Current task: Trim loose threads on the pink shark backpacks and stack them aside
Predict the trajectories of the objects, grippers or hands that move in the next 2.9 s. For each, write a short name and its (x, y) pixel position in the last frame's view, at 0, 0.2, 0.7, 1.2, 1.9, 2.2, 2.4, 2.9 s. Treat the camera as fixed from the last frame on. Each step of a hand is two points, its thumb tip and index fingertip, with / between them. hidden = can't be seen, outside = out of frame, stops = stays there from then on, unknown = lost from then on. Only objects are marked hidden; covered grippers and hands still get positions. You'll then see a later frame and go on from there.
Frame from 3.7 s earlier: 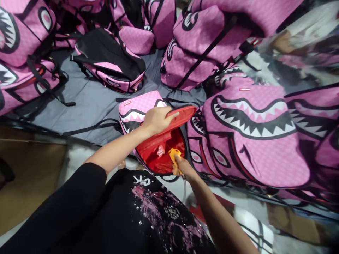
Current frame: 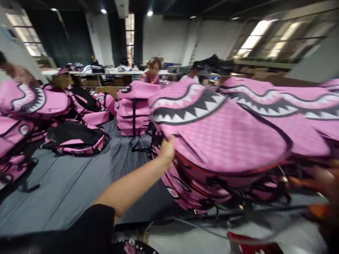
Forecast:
pink shark backpack: hidden (205, 136) (163, 133) stops
pink shark backpack: (75, 138) (75, 138) (78, 138) (102, 163) (108, 173) stops
orange air blow gun with hose: hidden hidden hidden (127, 170) (108, 181) (103, 175) (119, 171) (140, 178)

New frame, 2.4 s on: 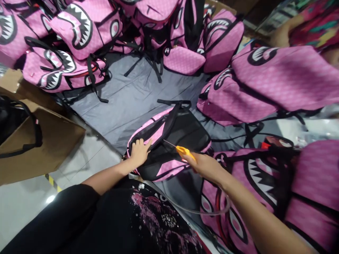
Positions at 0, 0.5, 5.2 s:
pink shark backpack: (169, 143) (181, 150) (174, 137)
orange air blow gun with hose: (184, 152) (210, 187) (168, 205)
left hand: (148, 150)/(150, 139) (162, 170)/(163, 160) (154, 155)/(162, 151)
right hand: (186, 150)/(189, 156) (214, 185)/(212, 196) (168, 209)/(160, 205)

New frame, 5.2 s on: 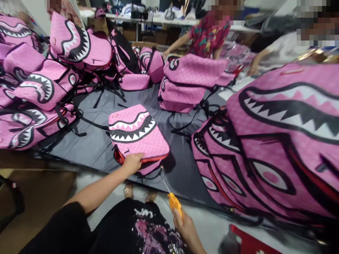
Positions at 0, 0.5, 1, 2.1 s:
pink shark backpack: (138, 135) (160, 152) (152, 145) (154, 149)
orange air blow gun with hose: (174, 203) (166, 192) (158, 182) (163, 169)
left hand: (141, 161)/(146, 154) (169, 172)/(170, 171) (155, 142)/(149, 145) (158, 138)/(151, 143)

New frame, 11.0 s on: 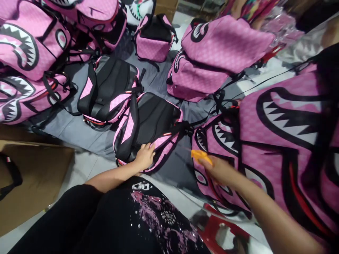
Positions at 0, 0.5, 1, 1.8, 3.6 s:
orange air blow gun with hose: (201, 157) (204, 146) (159, 175) (157, 166) (148, 201)
right hand: (197, 159)/(196, 164) (194, 155)/(196, 155) (159, 179)/(163, 181) (156, 171)/(160, 171) (146, 202)/(148, 200)

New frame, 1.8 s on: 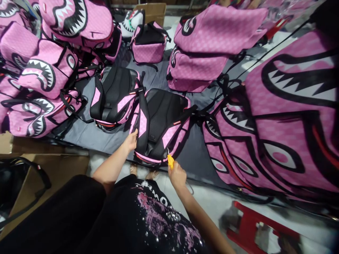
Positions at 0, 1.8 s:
orange air blow gun with hose: (171, 162) (167, 196)
right hand: (171, 167)/(174, 166) (164, 196)/(166, 196)

